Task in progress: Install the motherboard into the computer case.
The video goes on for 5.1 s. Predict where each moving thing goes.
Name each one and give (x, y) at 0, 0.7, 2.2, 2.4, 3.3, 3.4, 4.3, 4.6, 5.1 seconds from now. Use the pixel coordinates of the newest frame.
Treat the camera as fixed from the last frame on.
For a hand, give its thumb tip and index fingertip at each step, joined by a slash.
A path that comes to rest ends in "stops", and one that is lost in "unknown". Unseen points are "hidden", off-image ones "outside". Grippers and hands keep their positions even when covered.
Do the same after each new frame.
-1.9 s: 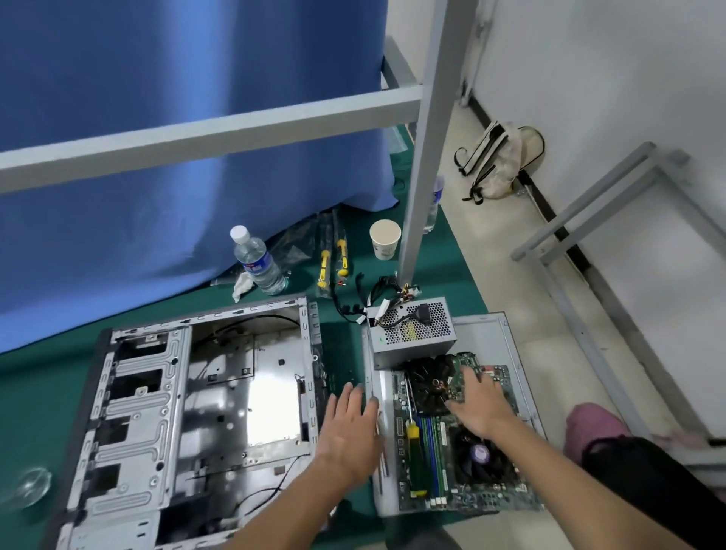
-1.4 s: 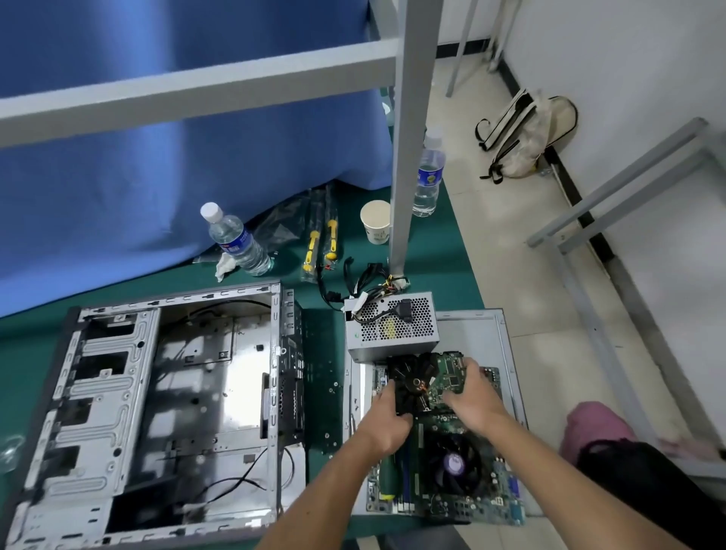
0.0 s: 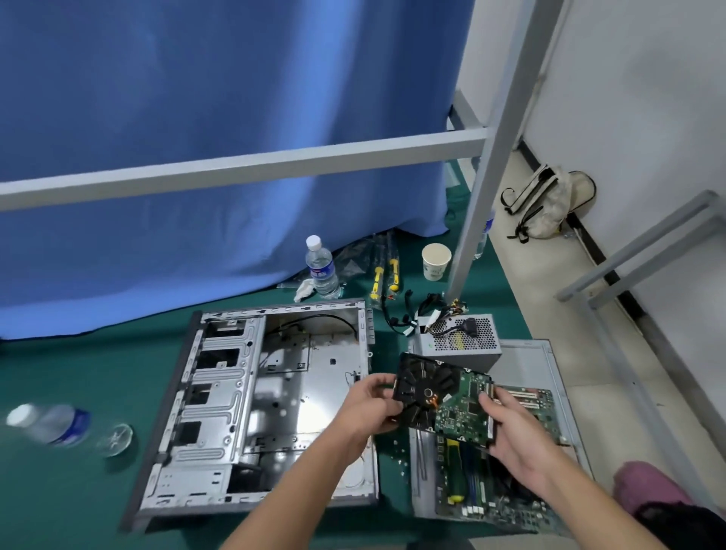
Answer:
hard drive with green circuit board and black fan: (445, 398) (299, 426) (251, 355) (266, 355) (294, 345) (293, 342) (280, 343) (271, 344) (239, 353)
left hand: (397, 412)/(403, 384) (257, 411)/(270, 416) (223, 372)/(235, 344) (226, 348)/(234, 339) (190, 404)/(205, 337) (193, 404)/(206, 337) stops
right hand: (474, 396)/(489, 378) (325, 420)/(339, 403) (293, 366)/(276, 336) (299, 347)/(301, 349) (322, 345)/(343, 330) (321, 342)/(340, 327) (302, 336)/(317, 323) (292, 337)/(307, 324) (268, 341)/(278, 327)

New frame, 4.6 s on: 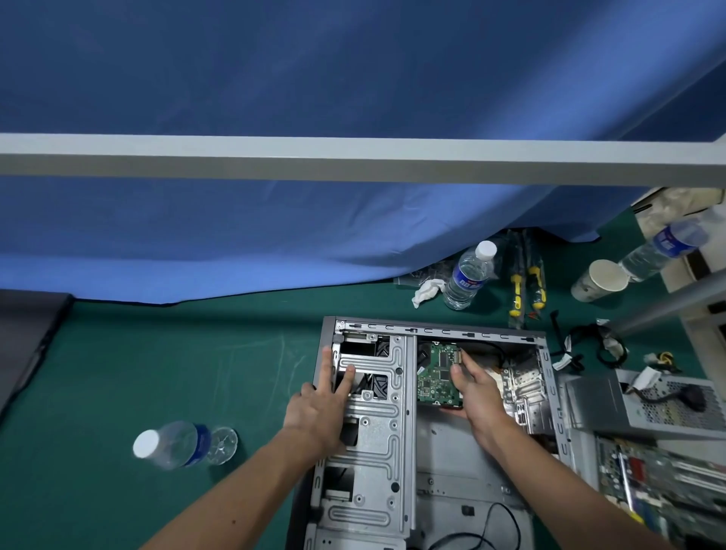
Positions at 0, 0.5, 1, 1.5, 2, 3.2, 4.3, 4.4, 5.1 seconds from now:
hard drive with green circuit board and black fan: (422, 372) (381, 377) (376, 380) stops
screwdriver with yellow and green handle: (634, 513) (634, 513) (634, 513) (634, 513) (634, 513) (634, 513) (616, 540) (602, 531) (590, 499)
left hand: (342, 438)/(354, 357) (340, 435)/(354, 357) (339, 436)/(353, 356) (335, 433)/(353, 357) (338, 433)/(353, 357) (403, 475)/(386, 408) (426, 490)/(396, 432) stops
right hand: (450, 368)/(460, 350) (420, 369)/(423, 348) (412, 371)/(414, 352) (413, 374)/(417, 355) (413, 375)/(417, 358) (546, 469)/(557, 424) (600, 542)/(608, 546) (585, 533)/(588, 538) (569, 500)/(574, 504)

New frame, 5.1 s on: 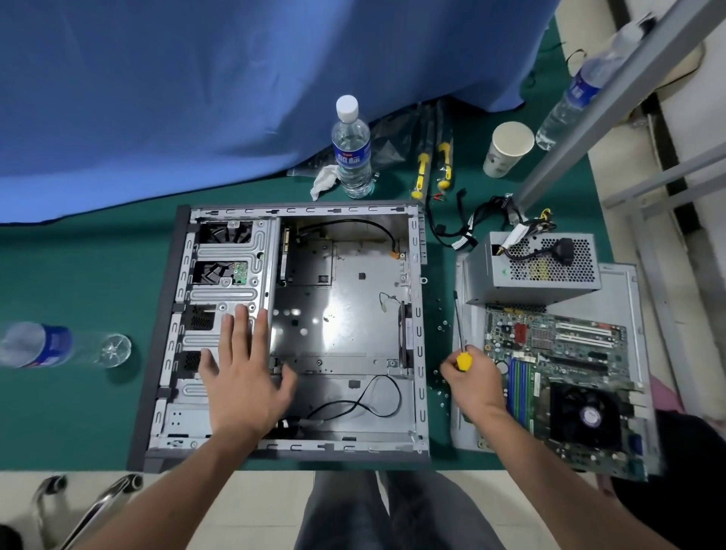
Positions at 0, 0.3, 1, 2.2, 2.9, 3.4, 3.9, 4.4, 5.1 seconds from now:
screwdriver with yellow and green handle: (464, 361) (475, 337) (304, 348) (279, 356) (284, 361) (218, 345) (220, 269) (194, 244) (190, 243)
small metal screw: hidden hidden (266, 348) (185, 319) (190, 339) (197, 335) (232, 307) hidden hidden
left hand: (285, 363)/(257, 315) (291, 364)/(260, 312) (268, 356)/(271, 349) (187, 333)/(177, 323) (197, 345)/(185, 342) (201, 339)/(195, 341) (237, 317)/(234, 317) (258, 281)/(257, 281) (258, 279)/(253, 280)
right hand: (446, 364)/(448, 367) (438, 329)/(446, 334) (264, 346)/(266, 361) (255, 374)/(282, 360) (264, 370)/(275, 347) (240, 347)/(224, 321) (225, 230)/(237, 211) (185, 222)/(178, 189) (183, 228)/(167, 197)

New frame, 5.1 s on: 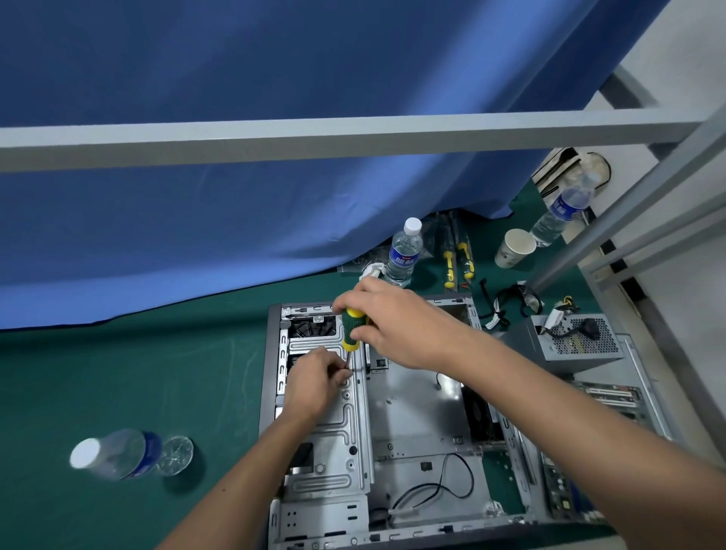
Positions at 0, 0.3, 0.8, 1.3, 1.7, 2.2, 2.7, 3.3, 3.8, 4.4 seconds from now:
left hand: (349, 369)/(345, 370) (347, 371)/(344, 371) (346, 373)/(343, 373) (304, 355)/(309, 326) (304, 355)/(315, 327) stops
right hand: (349, 332)/(330, 308) (348, 334)/(326, 311) (345, 341)/(325, 319) (326, 322)/(350, 308) (340, 321)/(342, 309) (330, 318)/(350, 321) (338, 326)/(348, 321) (357, 327)/(347, 317) (354, 323)/(347, 318) (333, 322)/(355, 315)

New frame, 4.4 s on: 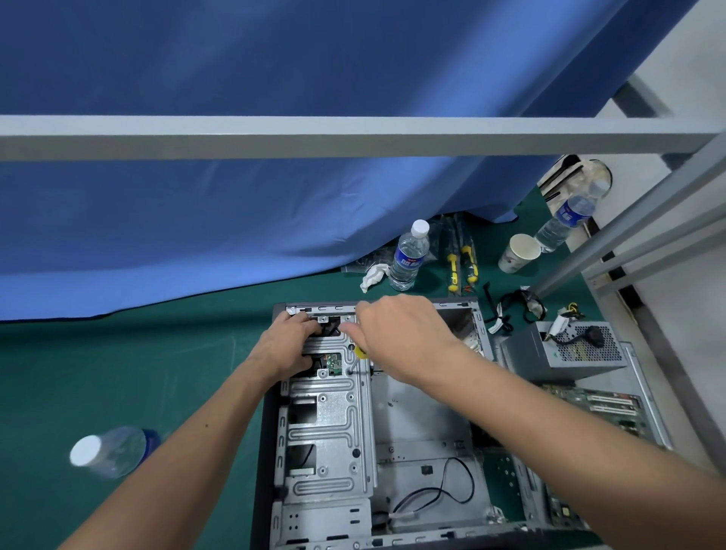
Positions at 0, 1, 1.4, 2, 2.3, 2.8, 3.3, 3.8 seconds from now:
right hand: (344, 322)/(366, 316) (350, 337)/(356, 311) (342, 337)/(348, 315) (364, 338)/(352, 329) (361, 342)/(354, 321) (373, 348)/(354, 323) (371, 343)/(356, 332) (360, 337)/(353, 331)

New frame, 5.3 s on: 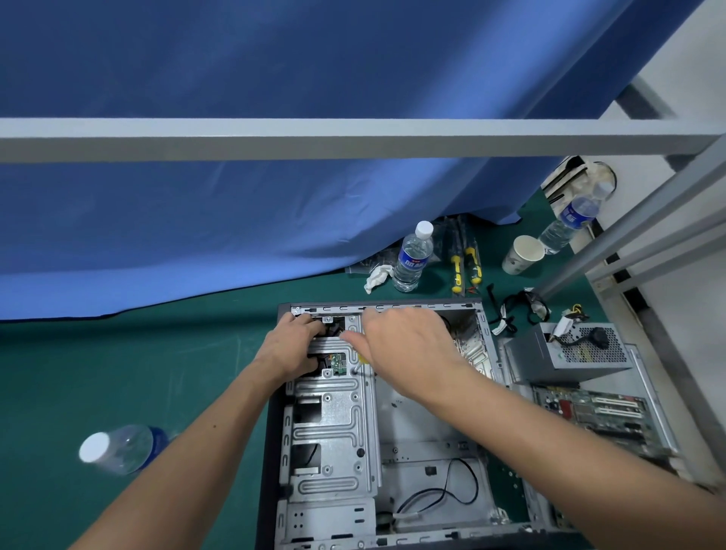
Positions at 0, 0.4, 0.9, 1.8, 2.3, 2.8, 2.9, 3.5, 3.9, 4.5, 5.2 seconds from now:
screwdriver with yellow and green handle: (363, 358) (363, 354) (435, 361) (537, 370) (549, 452) (513, 442) (522, 438) (517, 391) (420, 392) (420, 382) (427, 394)
small metal screw: hidden hidden hidden hidden hidden hidden hidden hidden (392, 404) (393, 393) (341, 374)
left hand: (313, 357)/(322, 327) (315, 356)/(323, 327) (314, 353)/(325, 324) (393, 423)/(353, 386) (403, 440)/(362, 396) (404, 442)/(363, 398) (404, 442)/(363, 398) (413, 445)/(371, 400) (395, 413)/(397, 395) (391, 398)/(399, 394) (330, 380)/(335, 368)
right hand: (345, 333)/(368, 324) (346, 330)/(371, 324) (361, 329)/(361, 325) (526, 404)/(525, 399) (531, 462)/(537, 470) (510, 452)/(509, 457) (513, 444)/(515, 453) (494, 396)/(495, 401) (396, 404)/(401, 410) (392, 390)/(395, 404) (423, 400)/(438, 398)

